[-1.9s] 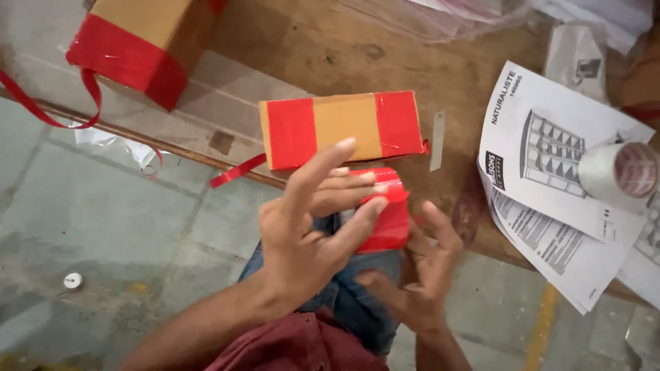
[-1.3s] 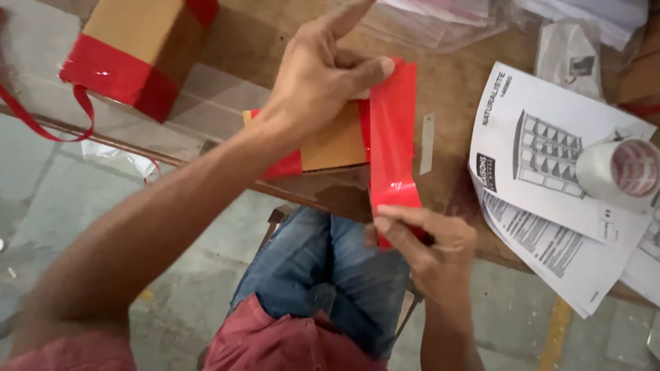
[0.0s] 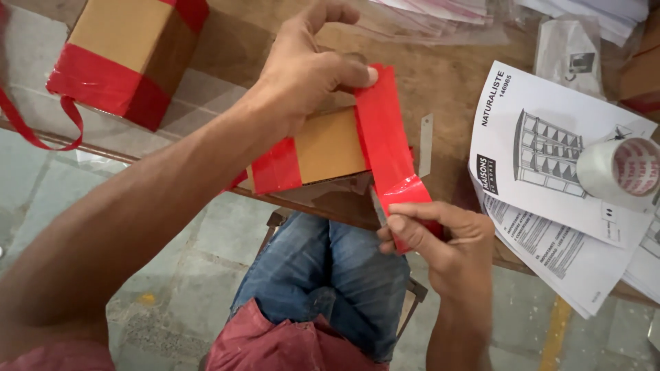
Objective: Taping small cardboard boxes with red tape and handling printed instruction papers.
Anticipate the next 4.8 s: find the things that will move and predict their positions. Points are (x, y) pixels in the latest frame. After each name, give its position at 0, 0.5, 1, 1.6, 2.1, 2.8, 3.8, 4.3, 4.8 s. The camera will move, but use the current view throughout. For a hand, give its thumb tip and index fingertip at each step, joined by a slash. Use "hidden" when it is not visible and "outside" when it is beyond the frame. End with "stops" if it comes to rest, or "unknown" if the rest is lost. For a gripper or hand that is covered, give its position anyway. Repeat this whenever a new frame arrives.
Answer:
small cardboard box with red tape: (325, 147) (331, 149) (338, 161) (330, 134) (321, 119) (307, 116) (298, 89) stops
roll of red tape: (403, 214) (403, 216) (406, 215) (402, 134) (385, 180) (377, 180) (367, 166) (359, 177) (357, 182)
metal cutter blade: (426, 145) (426, 145) (426, 145) (426, 145) (426, 145) (426, 145) (416, 123) (385, 126) (379, 133)
left hand: (371, 75)/(357, 18) (333, 91)/(340, 25) (349, 192)/(411, 123) (350, 172)/(351, 89) (342, 147)/(360, 65) (335, 155)/(386, 136) (390, 189)/(330, 113) (375, 196)/(352, 134) (369, 203)/(358, 144)
right hand: (398, 219)/(396, 206) (394, 220)/(392, 210) (397, 219)/(397, 209) (404, 71)/(393, 82) (388, 138)/(382, 144) (424, 169)/(441, 130) (453, 115)/(457, 116) (394, 108)/(405, 123) (404, 111)/(412, 129)

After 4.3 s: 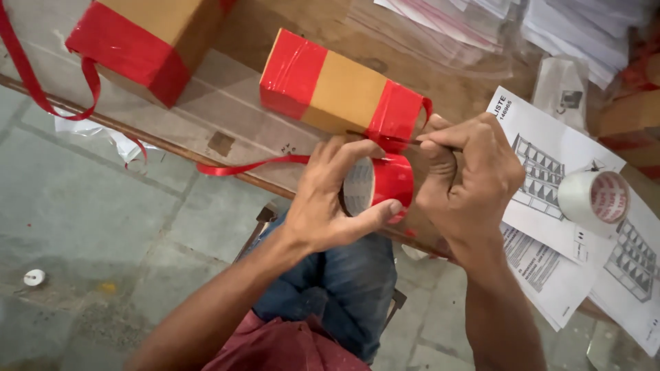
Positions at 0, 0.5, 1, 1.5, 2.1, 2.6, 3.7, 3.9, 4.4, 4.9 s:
small cardboard box with red tape: (343, 93) (343, 93) (343, 93) (343, 93) (343, 93) (358, 69) hidden hidden hidden hidden
small cardboard box with red tape: (148, 33) (148, 33) (148, 33) (148, 33) (148, 33) (148, 33) (148, 33) (148, 33) (285, 12) (370, 28)
roll of red tape: (377, 188) (376, 193) (376, 195) (373, 199) (372, 201) (371, 204) (380, 217) (370, 214) (348, 279) (326, 274)
metal cutter blade: (408, 142) (397, 147) (409, 155) (412, 137) (430, 156) stops
left hand: (391, 208)/(377, 146) (387, 215)/(382, 156) (383, 218)/(381, 159) (379, 224)/(377, 161) (370, 225)/(371, 163) (363, 231)/(371, 164) (356, 230)/(367, 165) (347, 239)/(352, 168) (310, 308)/(331, 235) (289, 306)/(306, 228)
right hand: (427, 128)/(435, 144) (432, 132)/(439, 150) (444, 144)/(445, 156) (459, 130)/(463, 140) (422, 211)/(442, 149) (389, 132)/(420, 76) (407, 16)/outside (272, 33)/(244, 15) (302, 61)/outside (391, 98)/outside

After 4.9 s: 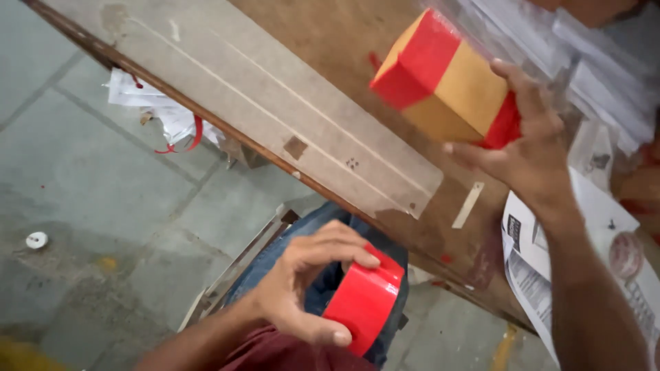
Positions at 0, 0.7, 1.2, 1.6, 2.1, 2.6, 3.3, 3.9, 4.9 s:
small cardboard box with red tape: (450, 85) (444, 128) (444, 128) (444, 128) (444, 128) (444, 128) (458, 139) (453, 137) (447, 137)
roll of red tape: (361, 304) (344, 275) (350, 256) (349, 246) (337, 249) stops
metal cutter blade: (468, 205) (468, 205) (468, 205) (468, 205) (487, 203) (455, 248) (502, 192) (491, 183) (477, 184)
left hand: (341, 339)/(365, 265) (351, 306)/(363, 247) (361, 283)/(328, 189) (364, 256)/(329, 186) (345, 222)/(335, 203) (445, 183)/(485, 150) (442, 179)/(467, 176) (443, 178)/(459, 176) (437, 178)/(457, 173)
right hand: (447, 148)/(490, 66) (366, 262)/(365, 233) (381, 223)/(380, 218) (387, 202)/(399, 188) (471, 214)/(486, 208) (439, 273)/(460, 253) (519, 206)/(528, 194) (519, 208)/(520, 190) (525, 217)/(513, 193)

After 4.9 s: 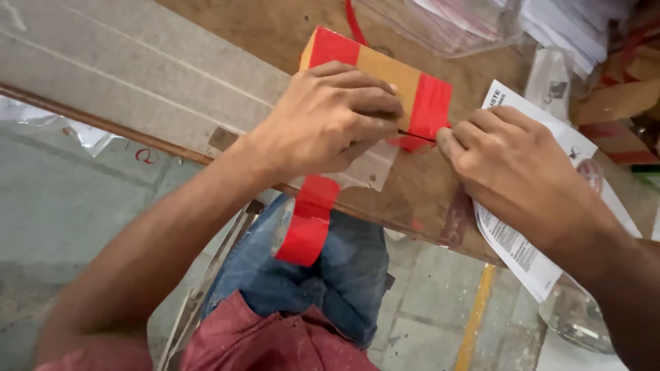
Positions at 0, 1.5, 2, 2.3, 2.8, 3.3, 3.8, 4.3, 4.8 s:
small cardboard box with red tape: (376, 89) (364, 78) (363, 79) (362, 79) (367, 79) (362, 77) (357, 78) (342, 72) (380, 90)
metal cutter blade: (419, 136) (298, 101) (295, 108) (289, 108) (320, 114) (304, 110) (289, 112) (400, 132) (466, 144)
left hand: (374, 138)/(392, 129) (326, 126)/(336, 15) (326, 126)/(330, 19) (325, 125)/(327, 21) (324, 130)/(330, 24) (331, 130)/(321, 14) (328, 136)/(310, 11) (330, 125)/outside (340, 127)/(342, 18)
right hand: (472, 162)/(457, 139) (330, 112)/(321, 93) (329, 119)/(318, 102) (322, 124)/(311, 101) (345, 135)/(340, 113) (330, 131)/(331, 111) (314, 128)/(316, 116) (327, 139)/(321, 126) (473, 151)/(477, 135)

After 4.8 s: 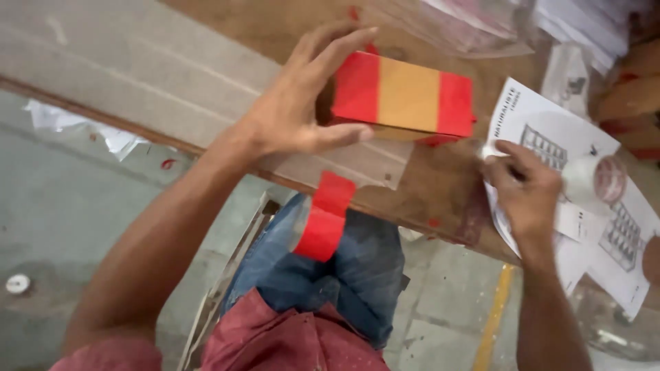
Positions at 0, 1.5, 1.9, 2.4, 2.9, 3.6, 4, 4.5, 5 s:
small cardboard box with red tape: (402, 99) (436, 85) (430, 89) (464, 71) (427, 98) (418, 103) (422, 100) stops
roll of red tape: (317, 229) (317, 229) (317, 229) (317, 229) (317, 229) (317, 229) (317, 229) (317, 229) (301, 229)
metal cutter blade: (487, 153) (502, 159) stops
left hand: (362, 135)/(368, 31) (364, 138)/(376, 18) (357, 148)/(377, 41) (387, 139)/(406, 23) (372, 118)/(392, 99) (363, 138)/(392, 122) (369, 138)/(385, 116) (358, 151)/(384, 123) (309, 199)/(325, 178)
right hand: (494, 159)/(499, 143) (494, 56)/outside (501, 143)/(495, 125) (541, 135)/(555, 123) (456, 130)/(460, 106) (443, 145)/(448, 118) (445, 154)/(460, 121) (334, 222)/(334, 200) (324, 193)/(315, 181)

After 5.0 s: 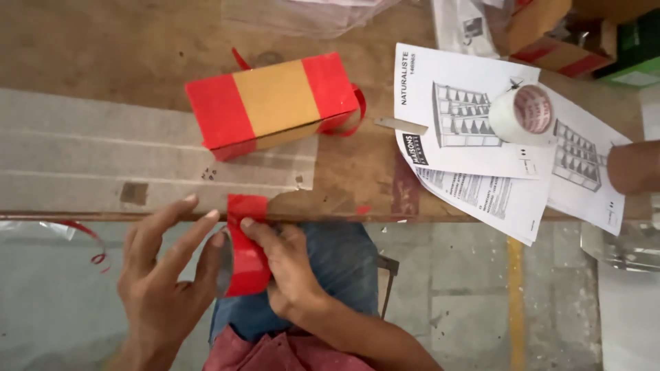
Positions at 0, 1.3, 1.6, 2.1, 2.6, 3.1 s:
roll of red tape: (243, 263) (332, 303) (351, 302) (370, 248) (346, 169) (340, 165)
left hand: (219, 236)/(217, 213) (322, 296)/(312, 261) (314, 270)/(314, 251) (339, 193)/(334, 176) (327, 51)/(315, 45) (295, 65)/(288, 63)
right hand: (249, 221)/(241, 212) (320, 281)/(323, 273) (340, 277)/(337, 265) (359, 283)/(383, 224) (340, 147)/(338, 140) (339, 146)/(336, 139)

